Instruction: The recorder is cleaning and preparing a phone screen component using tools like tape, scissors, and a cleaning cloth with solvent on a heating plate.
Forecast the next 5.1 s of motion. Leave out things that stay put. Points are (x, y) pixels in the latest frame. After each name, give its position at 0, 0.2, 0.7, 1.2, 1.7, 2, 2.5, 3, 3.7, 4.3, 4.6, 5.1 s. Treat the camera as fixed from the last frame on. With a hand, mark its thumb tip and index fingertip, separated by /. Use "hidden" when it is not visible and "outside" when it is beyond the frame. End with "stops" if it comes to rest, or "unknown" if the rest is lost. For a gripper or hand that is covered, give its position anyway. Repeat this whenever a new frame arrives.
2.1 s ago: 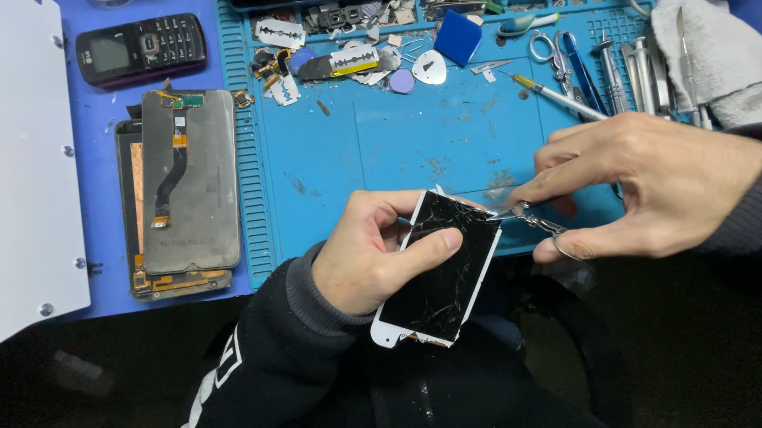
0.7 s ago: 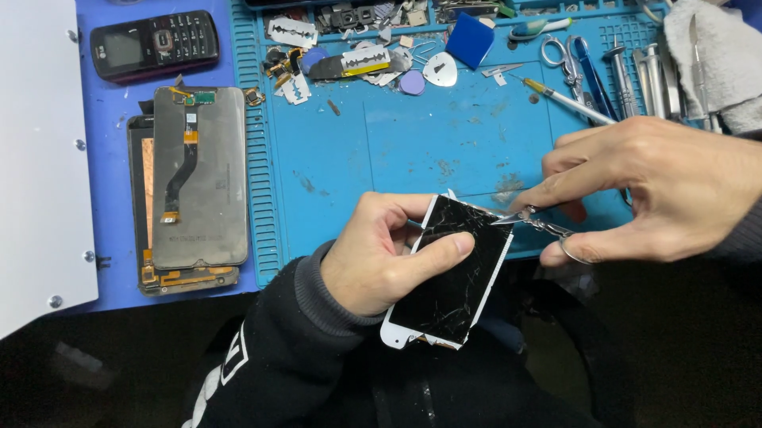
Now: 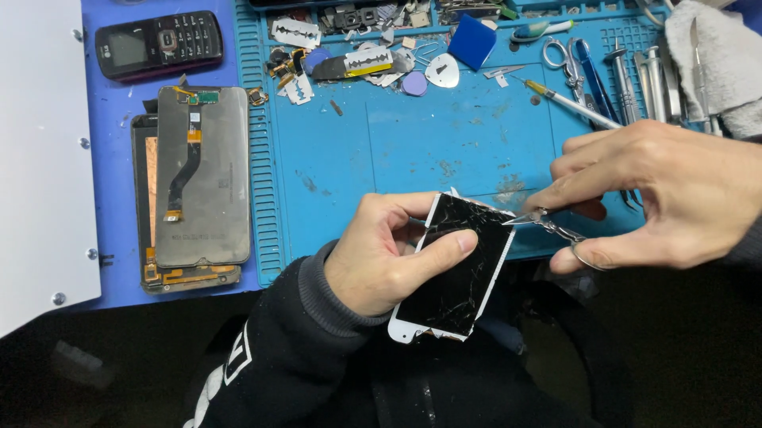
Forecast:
small silver folding scissors: (554, 227) (552, 225) (547, 223) (550, 210) (555, 213) (574, 220) (546, 221) (540, 216) (535, 214) (540, 204) (545, 220) (560, 219)
right hand: (570, 266)/(540, 220) (570, 265)/(535, 220) (562, 261)/(536, 218) (571, 250)/(537, 215) (574, 253)/(545, 211) (591, 262)/(558, 221) (564, 257)/(540, 216) (556, 253)/(527, 217) (554, 251)/(522, 214) (562, 240)/(525, 203) (563, 261)/(528, 213) (574, 262)/(546, 216)

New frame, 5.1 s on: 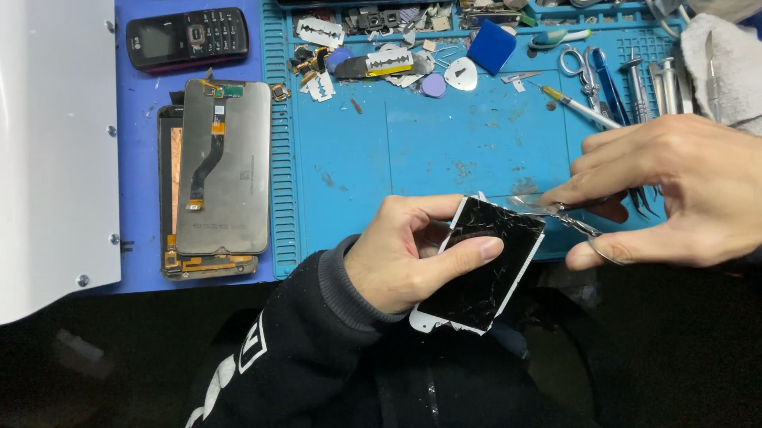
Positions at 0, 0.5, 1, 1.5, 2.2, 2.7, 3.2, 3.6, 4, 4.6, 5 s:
small silver folding scissors: (571, 222) (545, 222) (546, 218) (547, 211) (551, 202) (535, 205) (532, 206) (537, 201) (541, 175) (539, 202) (526, 207)
left hand: (489, 252)/(499, 238) (492, 257)/(503, 239) (494, 249)/(508, 235) (497, 252)/(509, 234) (485, 244)/(498, 227) (481, 237)/(493, 218) (482, 239)/(492, 224) (482, 240)/(493, 222) (482, 248)/(498, 227) (488, 246)/(498, 225) (489, 244)/(497, 227)
right hand: (584, 265)/(557, 219) (562, 262)/(530, 216) (556, 251)/(525, 213) (552, 251)/(524, 214) (563, 242)/(536, 196) (555, 240)/(518, 199) (548, 241)/(517, 202) (551, 238)/(518, 203) (556, 213)/(526, 175) (553, 246)/(528, 199) (532, 244)/(516, 194)

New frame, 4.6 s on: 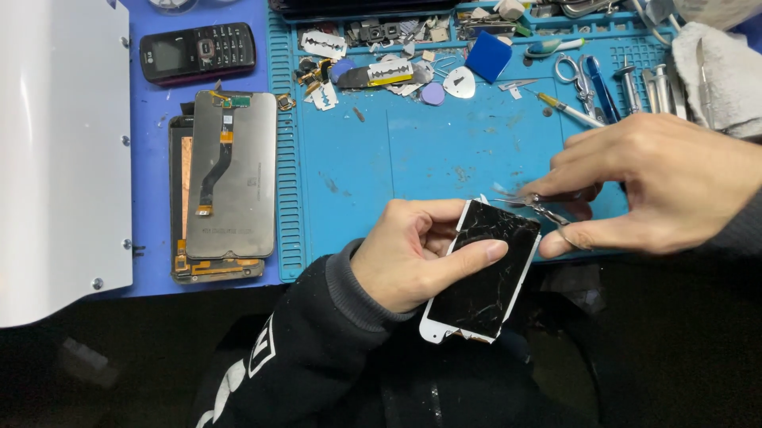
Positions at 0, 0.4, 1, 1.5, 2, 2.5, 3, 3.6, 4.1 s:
cracked phone screen with white frame: (481, 271) (484, 270) (483, 270) (482, 266) (481, 277) (478, 277) (480, 278) (479, 275) (480, 225)
small silver folding scissors: (543, 212) (530, 219) (526, 216) (519, 210) (540, 219) (542, 223) (529, 226) (561, 192) (570, 214)
left hand: (491, 255)/(502, 235) (492, 254)/(500, 237) (494, 257)/(508, 229) (495, 255)/(507, 226) (493, 263)/(509, 230) (489, 258)/(503, 232) (492, 262)/(506, 235) (488, 253)/(500, 234) (469, 234)/(467, 176)
right hand: (558, 256)/(531, 209) (537, 254)/(519, 205) (534, 254)/(515, 214) (538, 242)/(510, 209) (553, 256)/(519, 205) (557, 261)/(523, 221) (540, 261)/(522, 216) (565, 229)/(544, 192) (574, 245)/(555, 198)

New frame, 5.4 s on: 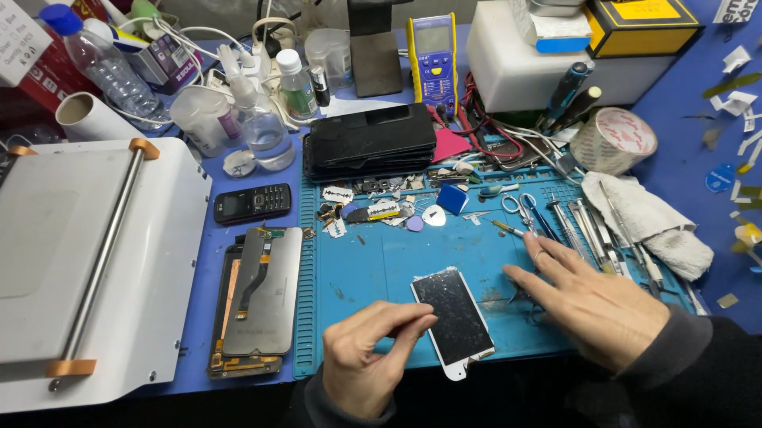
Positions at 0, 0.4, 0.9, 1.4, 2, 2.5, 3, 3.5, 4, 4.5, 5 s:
small silver folding scissors: (524, 297) (509, 306) stops
left hand: (431, 325)/(430, 313) (445, 339)/(460, 305) (494, 358)/(511, 307) (480, 350)/(492, 316) (471, 351)/(479, 348) (455, 344)/(464, 323) (461, 359)/(471, 370) (474, 355)/(445, 363) (396, 337)/(388, 338) (337, 341)/(328, 351) (467, 396)/(451, 324)
right hand: (555, 312)/(513, 268) (504, 322)/(499, 286) (514, 306)/(503, 300) (514, 323)/(508, 299) (492, 352)/(487, 332) (493, 370)/(470, 286) (498, 384)/(471, 327) (527, 364)/(507, 351) outside outside outside

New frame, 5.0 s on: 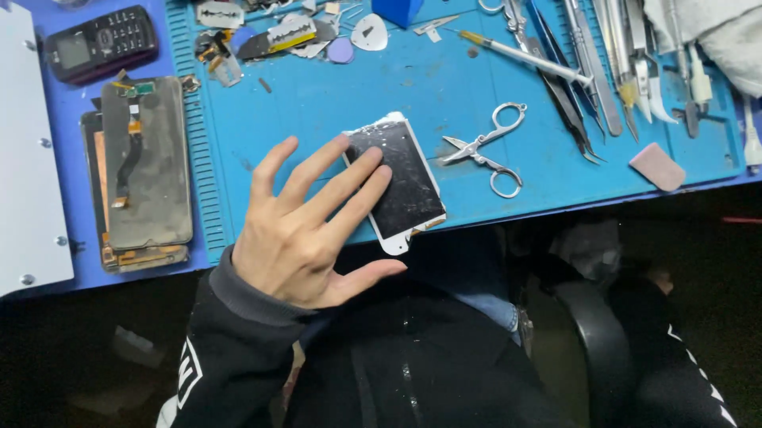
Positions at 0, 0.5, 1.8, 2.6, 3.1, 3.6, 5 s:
cracked phone screen with white frame: (395, 181) (395, 181) (395, 181) (304, 224) (268, 266) hidden (282, 190)
left hand: (404, 258)/(386, 173) (388, 255)/(369, 208) (403, 332)/(393, 222) (311, 267)/(307, 256) (67, 421)/(57, 381) (54, 342)/(20, 343) (202, 245)/(103, 133)
right hand: (631, 262)/(643, 262) (682, 274)/(687, 270) (497, 241)/(499, 209) (521, 284)/(508, 263) (405, 236)/(354, 210) unknown

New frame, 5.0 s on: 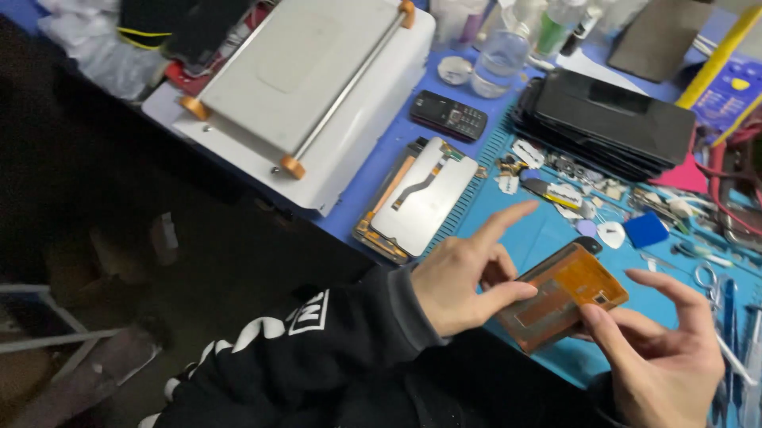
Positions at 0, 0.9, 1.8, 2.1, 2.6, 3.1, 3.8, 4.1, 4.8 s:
cracked phone screen with white frame: (562, 297) (497, 264) (498, 215) (501, 215) (505, 213) (526, 245) (517, 244) (474, 198) (297, 16)
left hand: (532, 299)/(535, 208) (464, 280)/(519, 245) (462, 231)/(513, 194) (464, 229)/(515, 191) (469, 228)/(520, 192) (483, 268)/(543, 237) (494, 282)/(532, 228) (471, 274)/(468, 172) (300, 45)/outside
right hand: (594, 316)/(640, 276) (577, 383)/(603, 350) (585, 313)/(595, 304) (575, 311)/(584, 302) (566, 312)/(574, 302) (567, 310)/(571, 302) (563, 317)/(568, 305) (564, 318)/(570, 303) (575, 313)/(581, 299)

